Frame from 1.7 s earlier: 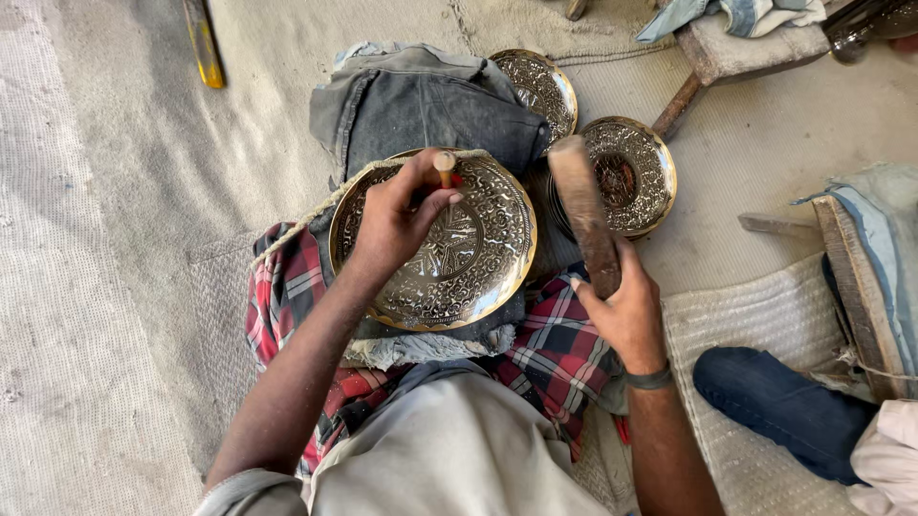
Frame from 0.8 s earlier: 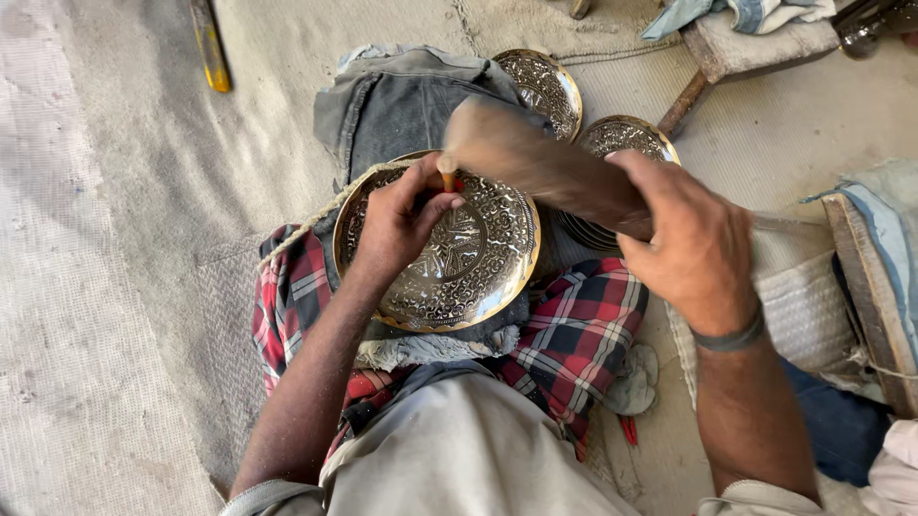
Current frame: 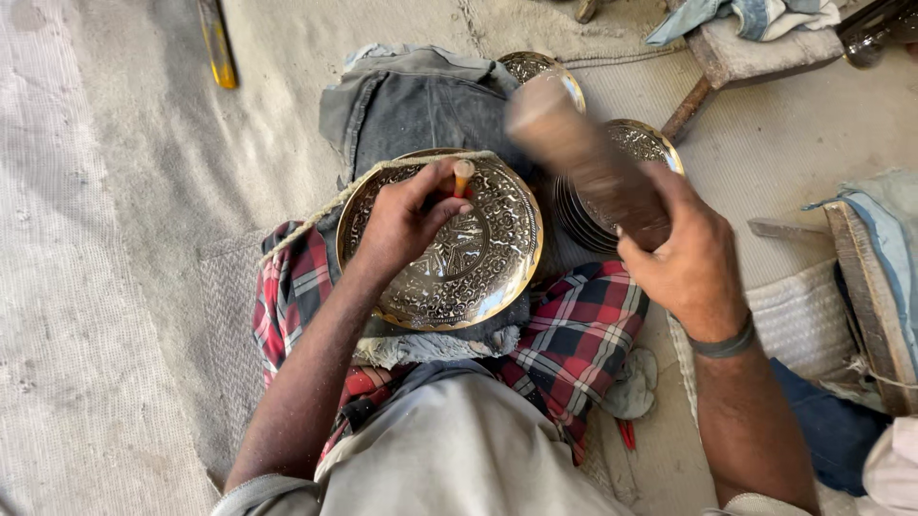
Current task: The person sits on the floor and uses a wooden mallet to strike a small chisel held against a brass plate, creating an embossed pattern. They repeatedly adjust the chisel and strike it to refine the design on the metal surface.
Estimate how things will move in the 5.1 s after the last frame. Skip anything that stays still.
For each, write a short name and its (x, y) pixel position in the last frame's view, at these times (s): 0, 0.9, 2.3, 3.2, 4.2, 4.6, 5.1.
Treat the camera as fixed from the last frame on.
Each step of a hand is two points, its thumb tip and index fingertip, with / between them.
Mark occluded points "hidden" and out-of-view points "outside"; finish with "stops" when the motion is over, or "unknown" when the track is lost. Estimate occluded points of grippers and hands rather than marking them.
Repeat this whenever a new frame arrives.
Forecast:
wooden mallet stick: (600, 175) (605, 226) (609, 167) (452, 172) (520, 169) (459, 154) (475, 155)
left hand: (470, 208)/(464, 161) (470, 214)/(464, 165) (418, 207)/(398, 201) (417, 210)/(399, 202) (429, 209)/(415, 203) stops
right hand: (619, 230)/(642, 160) (617, 253)/(615, 187) (581, 169)/(521, 134) (499, 177)/(475, 116) (566, 137)/(520, 113) (517, 165)/(489, 115) (511, 158)/(473, 114)

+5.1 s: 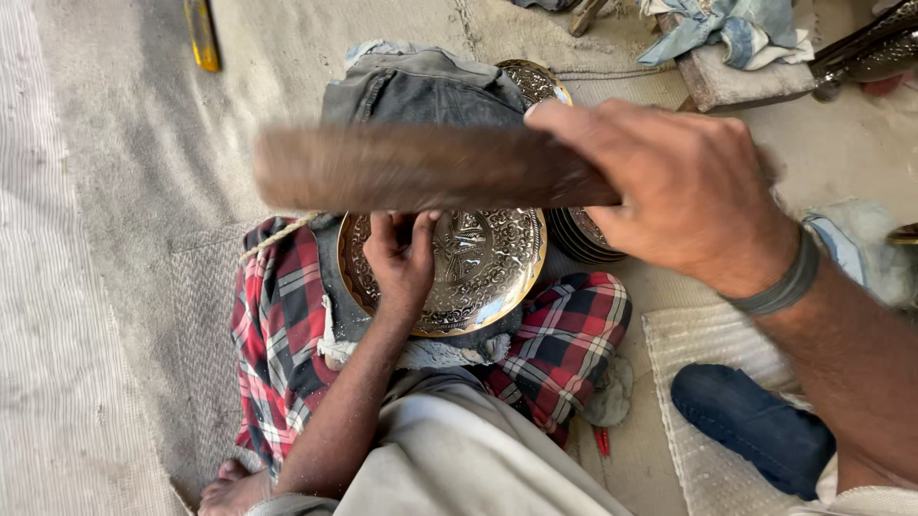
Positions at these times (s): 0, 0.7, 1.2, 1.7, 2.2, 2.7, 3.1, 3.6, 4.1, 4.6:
wooden mallet stick: (509, 168) (535, 167) (523, 161) (517, 139) (527, 166) (646, 206) (648, 201) (616, 207) (593, 213) (575, 206)
left hand: (432, 212)/(412, 210) (429, 213)/(411, 202) (434, 210)/(415, 210) (440, 210)/(417, 197) (440, 214)/(425, 212) (442, 216)/(426, 214) (449, 215)/(434, 205) (449, 222)/(438, 211) (454, 225)/(440, 217) (430, 212)/(414, 187)
right hand: (541, 172)/(513, 129) (586, 185)/(566, 112) (588, 180)/(579, 127) (581, 179)/(588, 114) (597, 187)/(586, 143) (643, 180)/(596, 146) (649, 178)/(604, 146) (636, 196)/(606, 160) (609, 217)/(595, 177) (618, 255)/(624, 196)

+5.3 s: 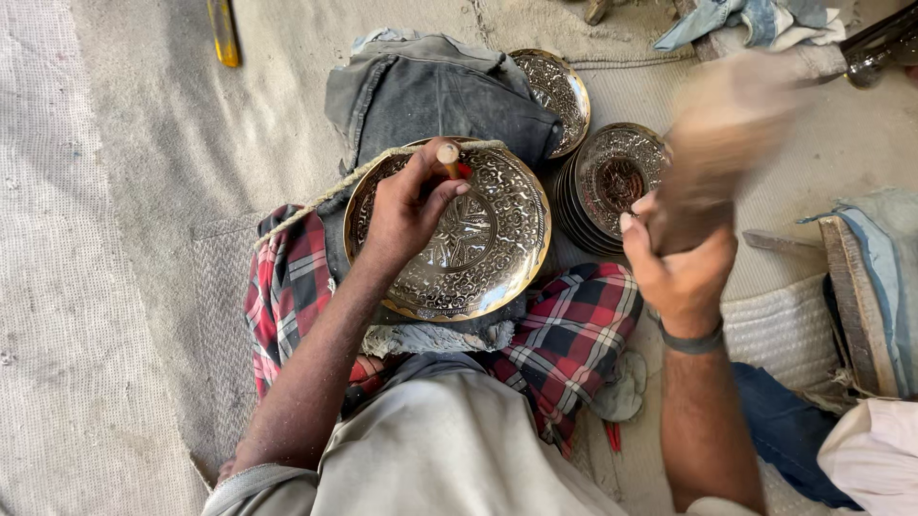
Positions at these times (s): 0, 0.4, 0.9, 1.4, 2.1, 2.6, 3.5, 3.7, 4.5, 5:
wooden mallet stick: (710, 161) (596, 145) (579, 224) (592, 232) (709, 219) (582, 227) (643, 217) (590, 223) (607, 220) (654, 232)
small orange and red chisel: (450, 162) (465, 157) (500, 179) (511, 191) (495, 175) (505, 186) (504, 188) (507, 185) (501, 189) (500, 193)
left hand: (462, 187)/(451, 139) (470, 188)/(466, 133) (493, 195)/(519, 161) (497, 203)/(529, 175) (492, 200)/(506, 156) (495, 200)/(524, 166) (494, 203)/(523, 168) (497, 203)/(521, 167) (493, 209)/(518, 171) (488, 212)/(514, 176)
right hand: (617, 223)/(646, 189) (628, 208)/(649, 128) (595, 285)/(623, 233) (592, 279)/(619, 246) (618, 256)/(656, 231) (587, 284)/(614, 241) (609, 267)/(634, 238) (596, 276)/(621, 238) (603, 266)/(626, 236) (602, 273)/(635, 248)

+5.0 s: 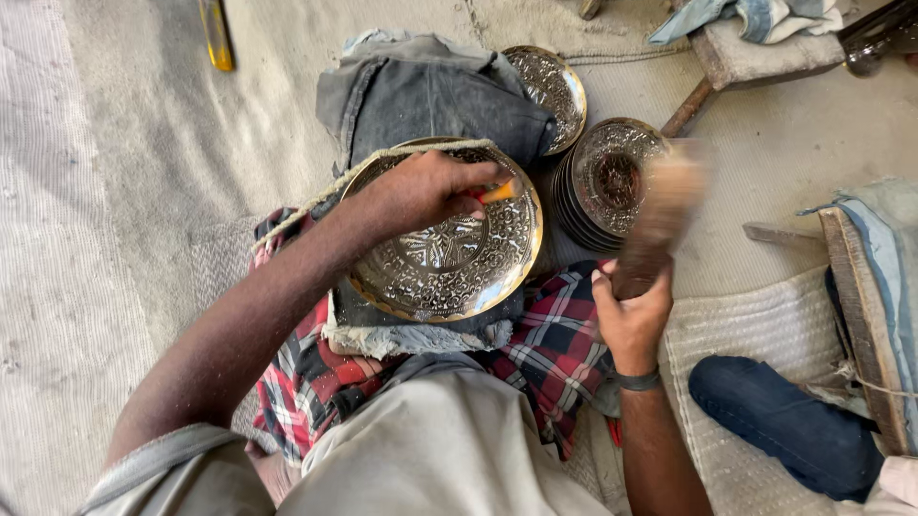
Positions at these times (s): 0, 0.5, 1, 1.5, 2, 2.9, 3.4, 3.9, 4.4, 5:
wooden mallet stick: (654, 229) (665, 229) (643, 212) (619, 293) (602, 235) (546, 179) (596, 195) (588, 152) (571, 182) (600, 221)
small orange and red chisel: (496, 193) (493, 194) (489, 186) (397, 168) (435, 194) (443, 191) (444, 194) (444, 187) (445, 189) (449, 196)
left hand: (484, 213)/(510, 175) (484, 218)/(507, 180) (482, 209)/(505, 166) (426, 195)/(403, 155) (444, 215)/(429, 168) (454, 216)/(441, 178) (453, 213)/(440, 161) (454, 213)/(446, 168) stops
right hand: (602, 272)/(636, 246) (601, 269)/(631, 246) (608, 265)/(630, 239) (571, 318)/(607, 291) (563, 287)/(590, 260) (593, 222)/(586, 148) (607, 217)/(593, 153) (594, 216)/(606, 151) (607, 217)/(608, 158) (603, 240)/(615, 166)

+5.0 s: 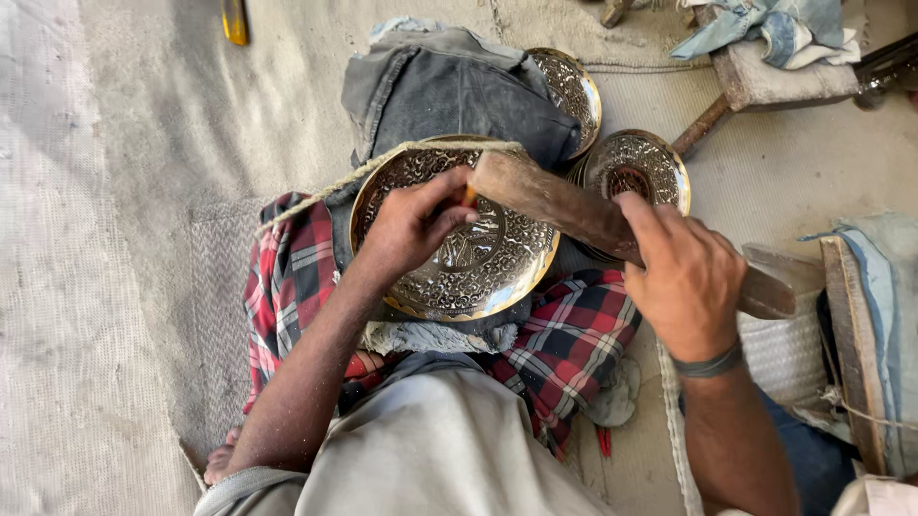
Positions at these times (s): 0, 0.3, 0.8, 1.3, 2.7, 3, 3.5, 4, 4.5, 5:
wooden mallet stick: (620, 234) (603, 198) (599, 182) (586, 187) (652, 140) (559, 161) (604, 156) (673, 140) (709, 137) (725, 140)
small orange and red chisel: (469, 196) (453, 181) (488, 191) (489, 183) (487, 177) (488, 178) (489, 174) stops
left hand: (472, 219)/(470, 171) (470, 208)/(460, 163) (485, 217)/(492, 173) (486, 216)/(495, 166) (484, 209)/(496, 163) (488, 205)/(490, 173) (485, 205)/(492, 162) stops
right hand: (620, 252)/(640, 181) (609, 255)/(634, 193) (597, 234)/(631, 174) (606, 244)/(631, 193) (587, 213)/(612, 165) (594, 216)/(615, 167) (603, 214)/(623, 185) (610, 213)/(627, 186) (611, 215)/(636, 173) (610, 217)/(631, 187)

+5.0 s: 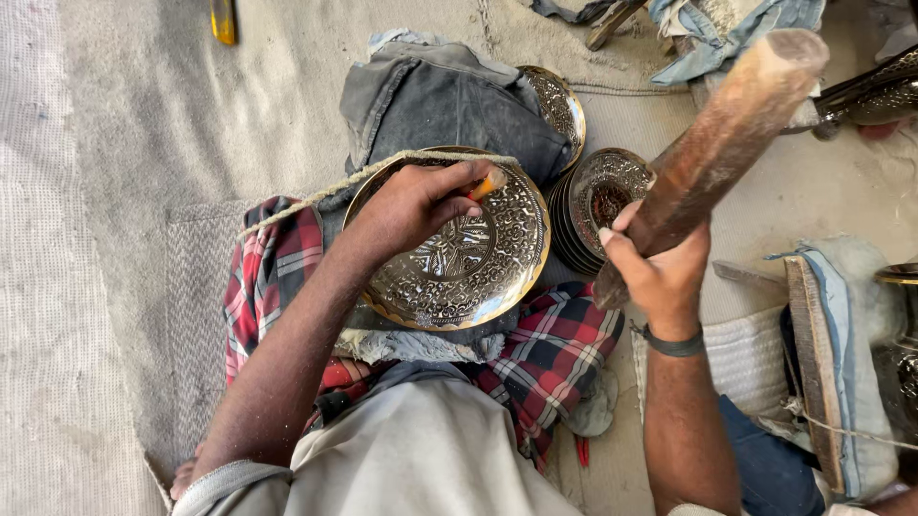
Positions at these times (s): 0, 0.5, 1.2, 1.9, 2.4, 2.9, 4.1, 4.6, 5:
wooden mallet stick: (703, 169) (711, 164) (608, 189) (605, 296) (578, 339) (584, 347) (628, 185) (597, 236) (582, 235)
small orange and red chisel: (483, 185) (485, 185) (483, 184) (302, 193) (322, 347) (401, 225) (456, 207) stops
left hand: (478, 216)/(490, 174) (480, 217)/(490, 171) (478, 211)/(490, 172) (325, 219)/(305, 182) (339, 369)/(325, 336) (415, 256)/(403, 208) (457, 236)/(458, 190) (460, 235)/(462, 194) (461, 236)/(465, 191)
right hand: (598, 235)/(618, 208) (603, 237)/(622, 209) (598, 246)/(622, 195) (565, 326)/(593, 299) (552, 351)/(567, 331) (549, 363)/(568, 349) (593, 253)/(607, 200) (595, 261)/(610, 196) (594, 265)/(609, 204)

